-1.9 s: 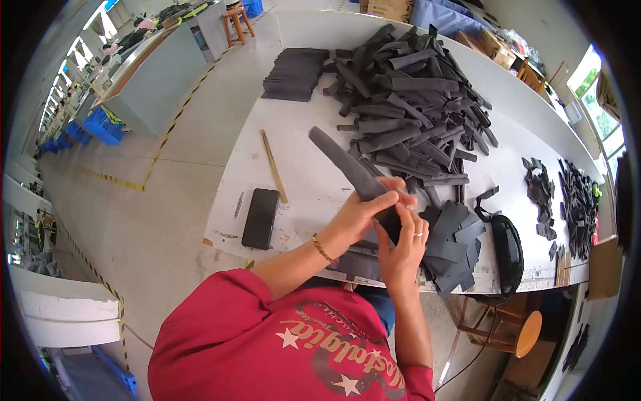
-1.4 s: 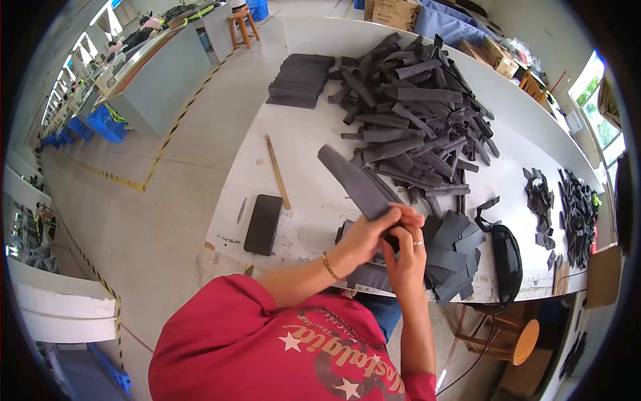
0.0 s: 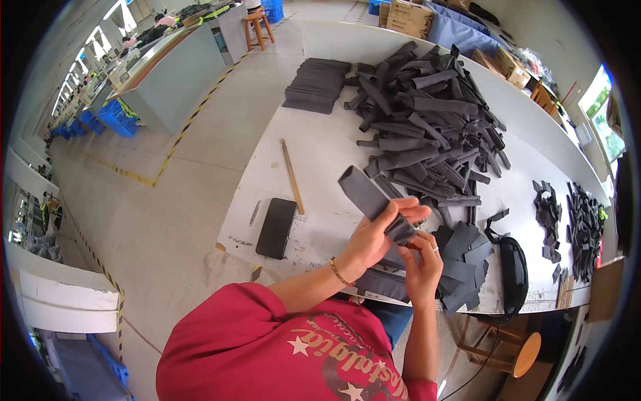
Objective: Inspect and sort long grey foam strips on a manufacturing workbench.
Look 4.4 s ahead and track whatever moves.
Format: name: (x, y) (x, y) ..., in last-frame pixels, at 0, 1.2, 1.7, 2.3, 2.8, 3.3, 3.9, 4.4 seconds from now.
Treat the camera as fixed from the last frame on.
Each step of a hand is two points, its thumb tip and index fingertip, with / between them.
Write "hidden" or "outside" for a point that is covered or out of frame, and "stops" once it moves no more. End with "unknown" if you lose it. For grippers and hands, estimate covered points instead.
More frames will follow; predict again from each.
long grey fabric strip: (373, 202) (403, 230) (384, 220) (379, 218) (392, 251) stops
long grey fabric strip: (389, 188) (389, 188) (389, 188) (389, 188) (389, 188) (389, 188) (411, 199) (433, 200)
left hand: (393, 204)/(413, 203) (374, 204)/(379, 201) (377, 200)/(391, 197) (376, 196)/(390, 194) (376, 234)/(376, 229) (391, 191)/(382, 200) (395, 183)/(394, 184) (394, 181)/(395, 185)
right hand: (403, 247)/(409, 246) (432, 247)/(427, 241) (407, 244)/(409, 247) (411, 242)/(409, 245) (422, 253)/(422, 258) (443, 276)/(451, 257) (444, 275)/(447, 264) (463, 245)/(469, 240)

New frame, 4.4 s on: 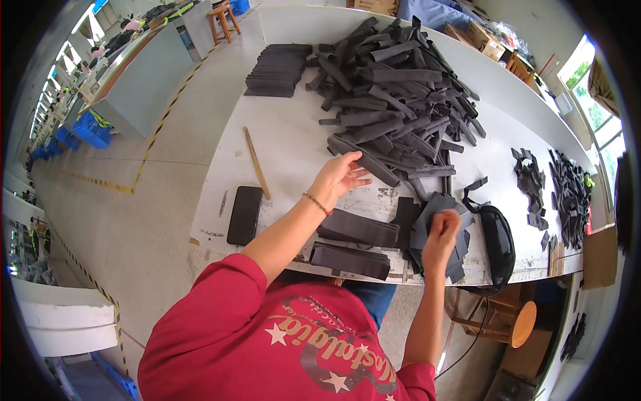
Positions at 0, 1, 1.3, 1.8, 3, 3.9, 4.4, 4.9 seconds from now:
long grey fabric strip: (365, 159) (355, 168) (359, 169) (361, 171) (325, 166) (337, 170) (343, 177) (347, 184)
flat black insert strip: (441, 216) (396, 219) (395, 212) (409, 212) (369, 208) (378, 214) hidden hidden
left hand: (359, 156)/(361, 160) (366, 173)/(371, 170) (368, 175)/(373, 173) (376, 183)/(377, 174) (364, 175)/(381, 177) (374, 187)/(393, 190) (355, 150)/(358, 151) (365, 171)/(377, 174)
right hand: (438, 216)/(444, 210) (390, 229)/(398, 213) (395, 221)/(400, 207) (400, 216)/(404, 201) (366, 225)/(376, 214) (375, 228)/(382, 222) (380, 238)/(386, 238) (382, 234)/(389, 235)

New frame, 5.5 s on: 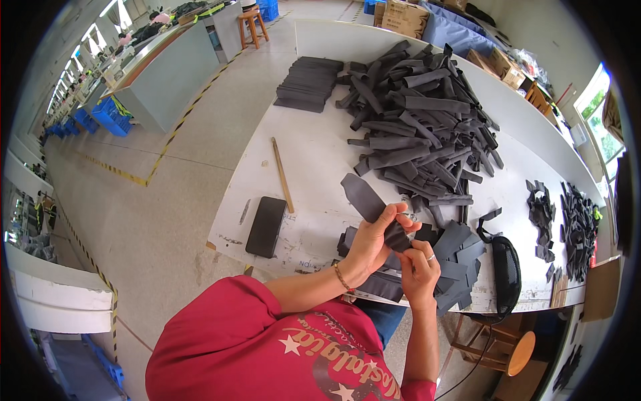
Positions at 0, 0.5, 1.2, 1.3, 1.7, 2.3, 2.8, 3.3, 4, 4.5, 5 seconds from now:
long grey fabric strip: (375, 211) (374, 203) (391, 227) (388, 232) (383, 248) (385, 253) (371, 284) stops
long grey fabric strip: (397, 156) (397, 156) (397, 156) (397, 156) (397, 156) (397, 156) (397, 156) (397, 156) (397, 156) (392, 142) (385, 166)
flat black insert strip: hidden hidden hidden hidden hidden hidden hidden hidden (432, 223) (463, 230) (413, 233)
left hand: (389, 206)/(403, 207) (381, 192)/(399, 190) (375, 192)/(391, 189) (371, 196)/(386, 195) (364, 209)/(374, 221) (363, 214)/(372, 227) (353, 274)/(349, 266) (354, 267)/(356, 259) (372, 164)/(364, 156) (389, 153)/(385, 149) (381, 169)/(389, 174)
right hand: (401, 253)/(408, 253) (400, 237)/(406, 242) (417, 248)/(417, 250) (418, 251)/(418, 253) (415, 258)/(412, 260) (413, 270)/(424, 259) (396, 296)/(409, 283) (414, 285)/(426, 273) (425, 228)/(445, 220) (455, 224)/(459, 223) (407, 247)/(421, 237)

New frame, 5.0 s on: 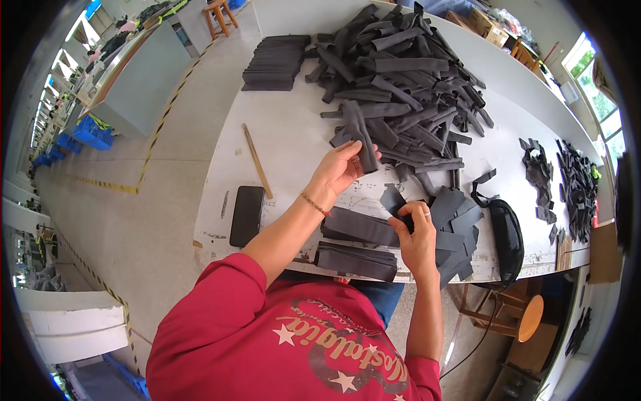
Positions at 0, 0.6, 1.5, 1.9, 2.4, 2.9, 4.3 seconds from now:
long grey fabric strip: (360, 136) (364, 154) (337, 158) (337, 157) (338, 162) (342, 172) (335, 171)
flat black insert strip: (398, 206) (392, 202) (383, 210) (382, 205) (387, 207) hidden hidden
left hand: (356, 140)/(365, 144) (370, 156)/(372, 155) (381, 174)/(390, 178) (378, 176)/(386, 182) (373, 173)/(383, 174) (363, 169)/(389, 170) (347, 165)/(375, 161)
right hand: (392, 221)/(406, 209) (395, 214)/(399, 198) (379, 219)/(390, 207) (378, 218)/(386, 207) (386, 224)/(393, 216) (391, 224)/(399, 225) (393, 204)/(389, 204)

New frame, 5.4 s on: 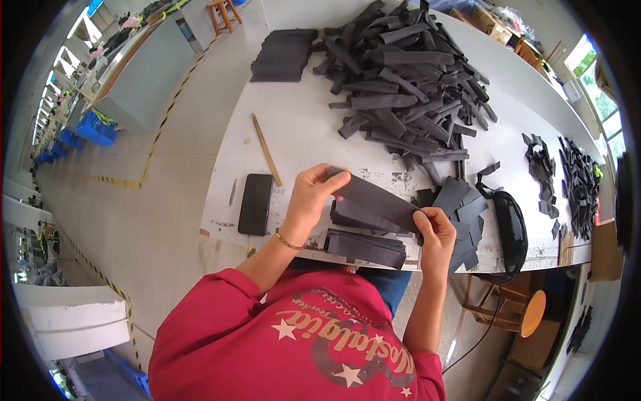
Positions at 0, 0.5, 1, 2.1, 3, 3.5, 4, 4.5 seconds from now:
long grey fabric strip: (374, 198) (372, 211) stops
long grey fabric strip: (382, 101) (382, 101) (387, 101) (358, 125) (369, 145) (372, 148) (358, 140) (350, 146)
flat black insert strip: hidden hidden hidden (449, 174) (404, 181) (409, 186) (395, 185) (386, 195)
left hand: (342, 172)/(345, 172) (342, 180)/(335, 175) (373, 107)/(370, 95) (358, 129)/(369, 129) (378, 146)/(382, 144) (379, 146)/(384, 147) (388, 163)/(382, 145) (380, 154)/(389, 160)
right hand: (418, 212)/(417, 216) (412, 217)/(421, 220) (458, 235)/(464, 226) (440, 185)/(451, 178) (410, 193)/(412, 177) (417, 196)/(417, 179) (390, 193)/(405, 166) (383, 205)/(390, 197)

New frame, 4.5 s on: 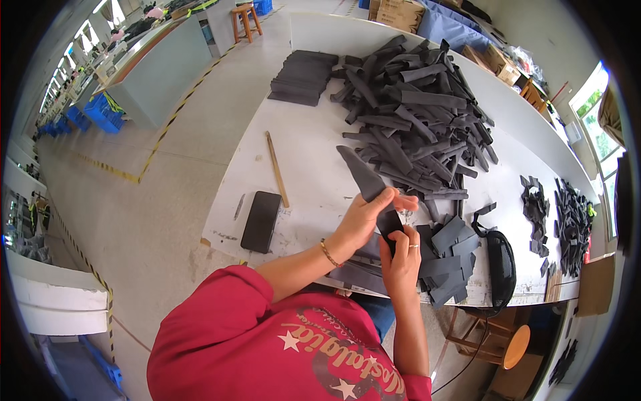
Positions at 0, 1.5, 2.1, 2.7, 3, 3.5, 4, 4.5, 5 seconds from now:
long grey fabric strip: (367, 180) (367, 192) (367, 194) (371, 198) (379, 223) (366, 278) stops
left hand: (391, 190)/(398, 196) (387, 196)/(403, 197) (383, 191)/(402, 192) (377, 188)/(397, 189) (350, 185)/(366, 188) (346, 267)/(342, 263) (356, 279)/(359, 273) (355, 289)/(358, 271) (351, 303)/(356, 276)
right hand: (386, 237)/(394, 230) (394, 241)/(399, 237) (393, 233)/(400, 232) (408, 228)/(406, 228) (407, 248)/(410, 248) (389, 292)/(402, 284) (389, 285)/(401, 275) (383, 247)/(395, 227) (371, 257)/(379, 235)

